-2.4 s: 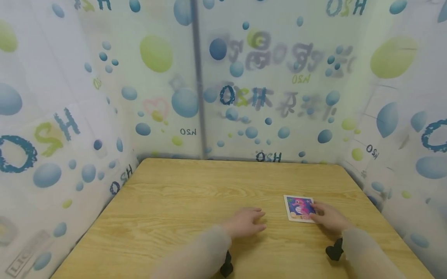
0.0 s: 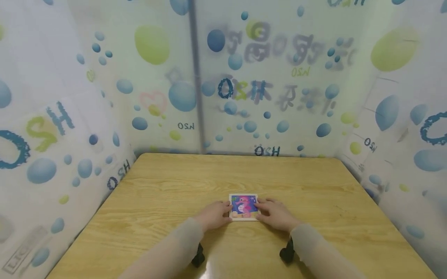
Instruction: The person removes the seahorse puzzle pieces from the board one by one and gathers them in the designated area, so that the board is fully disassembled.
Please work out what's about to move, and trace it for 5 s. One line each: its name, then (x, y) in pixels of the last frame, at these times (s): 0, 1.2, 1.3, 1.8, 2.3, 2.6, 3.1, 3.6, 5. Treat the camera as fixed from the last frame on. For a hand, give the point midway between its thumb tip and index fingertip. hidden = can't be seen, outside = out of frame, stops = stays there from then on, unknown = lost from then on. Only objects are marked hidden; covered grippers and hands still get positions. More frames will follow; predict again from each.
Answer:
seahorse puzzle board: (244, 207) (239, 210) (239, 211) (239, 211) (239, 213) stops
left hand: (229, 214) (227, 224) (229, 227) (232, 229) (236, 231) (236, 234) unknown
right hand: (251, 211) (247, 215) (247, 215) (247, 215) (247, 217) (247, 220) (247, 220) (247, 219) (226, 206)

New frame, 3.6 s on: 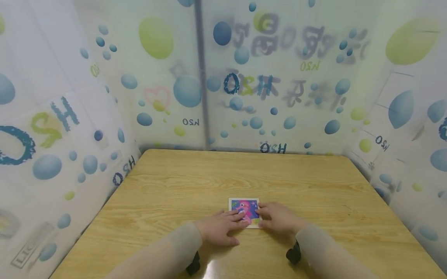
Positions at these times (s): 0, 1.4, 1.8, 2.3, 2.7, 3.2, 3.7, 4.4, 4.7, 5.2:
right hand: (253, 218) (231, 204) stops

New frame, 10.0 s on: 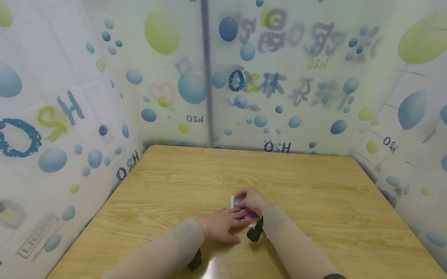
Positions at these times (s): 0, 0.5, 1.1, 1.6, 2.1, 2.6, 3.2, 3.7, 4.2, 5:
blue corner puzzle piece: (237, 201) (238, 201) (238, 200) (238, 200) (238, 199) (240, 195) (246, 191) (265, 188) (282, 186) (287, 189)
right hand: (232, 202) (232, 201) (233, 201) (233, 200) (234, 199) (237, 194) (242, 190) (261, 186) (278, 185) (284, 189)

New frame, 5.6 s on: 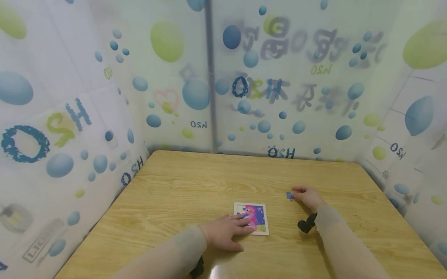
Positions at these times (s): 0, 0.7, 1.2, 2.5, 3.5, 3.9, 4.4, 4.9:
right hand: (287, 192) (256, 197) (241, 209) stops

